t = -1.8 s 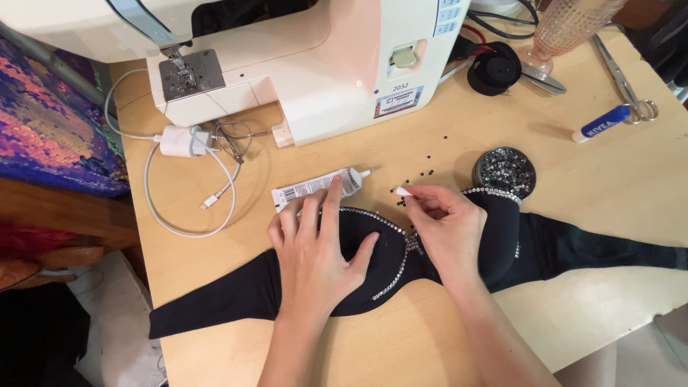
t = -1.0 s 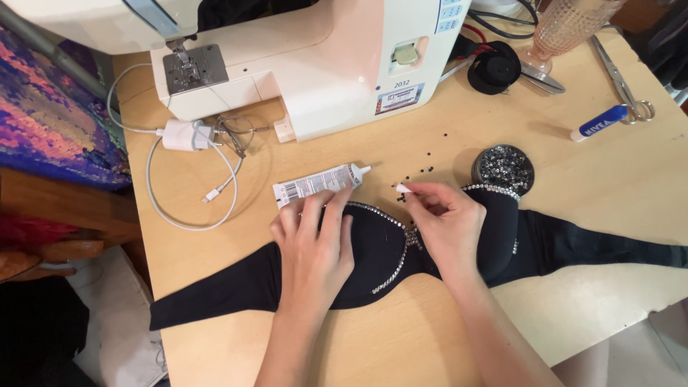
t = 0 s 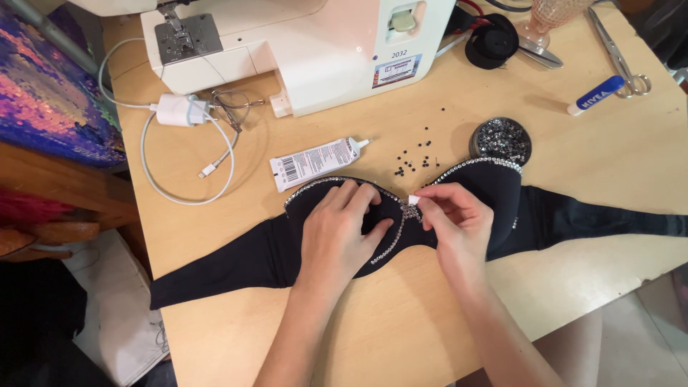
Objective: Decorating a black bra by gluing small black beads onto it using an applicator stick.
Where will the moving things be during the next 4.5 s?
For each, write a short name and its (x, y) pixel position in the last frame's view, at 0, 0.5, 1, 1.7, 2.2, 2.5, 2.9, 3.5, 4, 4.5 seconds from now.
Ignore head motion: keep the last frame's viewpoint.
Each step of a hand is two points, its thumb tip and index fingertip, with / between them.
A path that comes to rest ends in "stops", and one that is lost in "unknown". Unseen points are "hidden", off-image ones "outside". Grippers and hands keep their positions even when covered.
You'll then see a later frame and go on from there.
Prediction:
small white applicator stick: (414, 200) (408, 203) (410, 205) (403, 205) (404, 206) (405, 207) (415, 199) (425, 193) (433, 184) (421, 190)
left hand: (387, 224)/(374, 206) (388, 224)/(379, 217) (391, 221)/(372, 214) (390, 218)/(385, 210) (389, 218)/(391, 209) (389, 218)/(392, 209) (390, 217)/(393, 209) (389, 218)/(389, 209) (391, 218)/(390, 207) (392, 217)/(382, 206)
right hand: (420, 200)/(419, 194) (414, 207)/(414, 197) (417, 209)/(415, 201) (410, 206)/(411, 202) (410, 204)/(412, 206) (409, 205)/(413, 208) (425, 195)/(421, 197) (425, 202)/(434, 204) (434, 192)/(442, 195) (425, 198)/(428, 202)

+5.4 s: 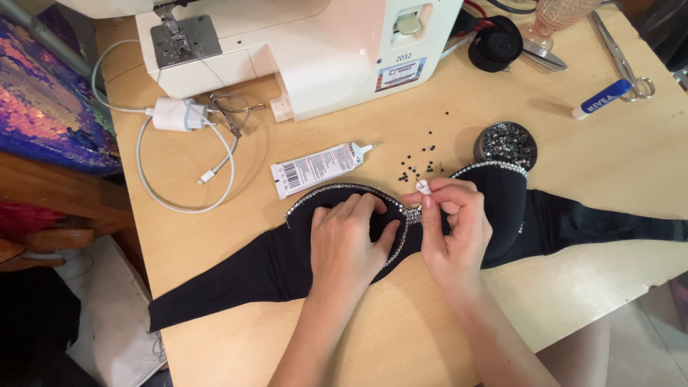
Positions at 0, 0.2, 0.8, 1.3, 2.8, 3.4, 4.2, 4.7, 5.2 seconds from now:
small white applicator stick: (424, 187) (431, 177) (409, 198) (399, 206) (431, 186) (434, 182) (433, 185) (442, 184) (435, 185)
left hand: (395, 227)/(380, 215) (400, 225)/(380, 216) (394, 227)/(384, 198) (390, 225)/(385, 194) (394, 226)/(391, 197) (389, 228)/(389, 216) (389, 226)/(392, 217) (391, 218)/(376, 206) (393, 226)/(375, 209)
right hand: (432, 197)/(432, 200) (429, 187)/(436, 168) (400, 208)/(411, 193) (395, 215)/(399, 200) (429, 195)/(437, 185) (429, 189)/(441, 179) (429, 192)/(440, 183) (440, 191)/(450, 181) (435, 194)/(444, 182)

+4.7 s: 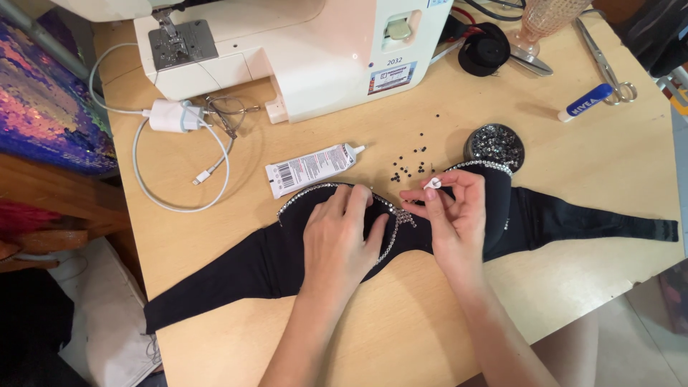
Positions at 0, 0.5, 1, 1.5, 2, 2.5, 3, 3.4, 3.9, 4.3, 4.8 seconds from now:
small white applicator stick: (433, 184) (426, 185) (391, 195) (410, 181) (417, 175) stops
left hand: (384, 218)/(369, 206) (386, 225)/(367, 209) (380, 223)/(375, 208) (380, 222)/(370, 205) (379, 222)/(377, 223) (368, 237)/(381, 225) (373, 243)/(380, 216) (362, 232)/(362, 205) (360, 230)/(362, 206) stops
right hand: (431, 191)/(441, 181) (426, 194)/(434, 182) (400, 200)/(396, 189) (411, 191)/(416, 179) (413, 182)/(422, 172) (412, 182)/(422, 171) (411, 185)/(421, 174) stops

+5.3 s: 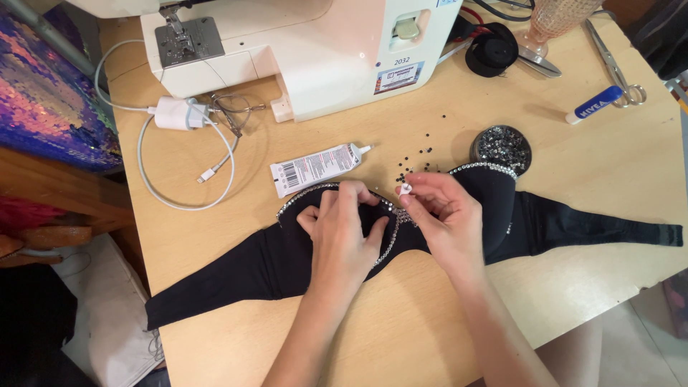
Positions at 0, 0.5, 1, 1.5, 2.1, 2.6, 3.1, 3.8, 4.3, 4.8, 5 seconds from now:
small white applicator stick: (405, 189) (387, 207) (382, 210) (398, 194) (392, 203) (393, 202) (393, 204) (386, 206) (397, 198) stops
left hand: (383, 224)/(368, 201) (382, 228)/(365, 200) (374, 229)/(360, 196) (380, 213)/(357, 194) (380, 214)/(352, 195) (381, 215)/(354, 195) (381, 215)/(353, 195) (375, 213)/(353, 197) (373, 214)/(352, 196) (381, 214)/(352, 195) (382, 214)/(353, 196)
right hand: (400, 199)/(410, 180) (387, 215)/(389, 200) (388, 212)/(378, 206) (398, 203)/(397, 186) (392, 209)/(389, 195) (392, 210)/(390, 195) (393, 211)/(391, 196) (389, 211)/(381, 202) (395, 205)/(394, 191) stops

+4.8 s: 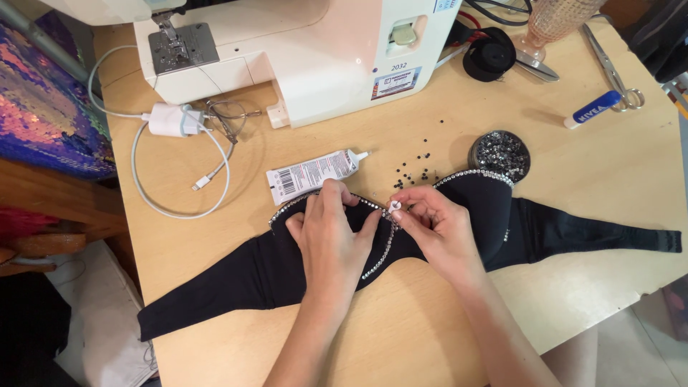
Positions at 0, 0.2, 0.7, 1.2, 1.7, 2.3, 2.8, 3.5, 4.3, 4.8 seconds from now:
small white applicator stick: (394, 206) (394, 207) (389, 212) (382, 215) (397, 202) (397, 204) (396, 206) (385, 213) (431, 189) (424, 190)
left hand: (379, 219)/(350, 201) (380, 220)/(351, 202) (381, 218)/(350, 202) (377, 222)/(349, 200) (378, 221)/(350, 201) (378, 220)/(350, 201) (382, 220)/(350, 202) (366, 220)/(346, 202) (383, 234)/(352, 203) (390, 244)/(362, 205)
right hand: (395, 212)/(392, 199) (395, 214)/(392, 201) (390, 220)/(389, 207) (386, 217)/(375, 210) (397, 211)/(394, 196) (399, 212)/(397, 198) (397, 214)/(395, 199) (387, 218)/(378, 206) (429, 195)/(434, 181) (423, 194)/(428, 182)

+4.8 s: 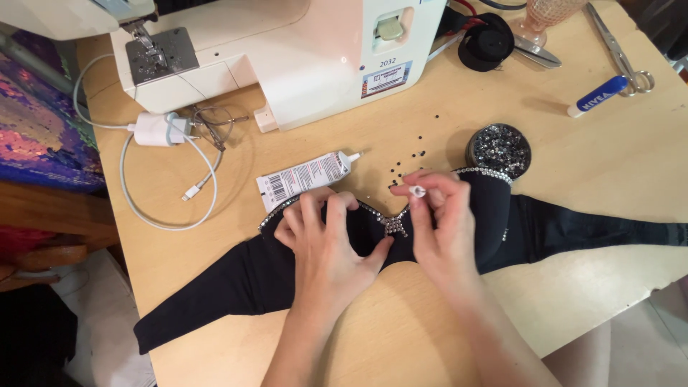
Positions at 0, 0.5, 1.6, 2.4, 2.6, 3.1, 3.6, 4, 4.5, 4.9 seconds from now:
small white applicator stick: (417, 191) (417, 188) (409, 179) (397, 179) (403, 176) (405, 184) (396, 187) (392, 191) (385, 199) (396, 190)
left hand: (384, 248)/(353, 209) (399, 234)/(331, 184) (385, 234)/(334, 176) (389, 233)/(327, 173) (385, 228)/(310, 178) (358, 213)/(310, 200) (354, 213)/(307, 207) (340, 206)/(290, 193) (298, 194)/(283, 189) (367, 233)/(353, 195)
right hand: (416, 195)/(421, 183) (415, 195)/(421, 188) (406, 186)/(412, 179) (398, 183)/(404, 178) (403, 182)/(408, 178) (403, 192)/(408, 181) (397, 198)/(399, 181) (390, 201)/(404, 175) (386, 210)/(399, 196) (397, 199)/(408, 188)

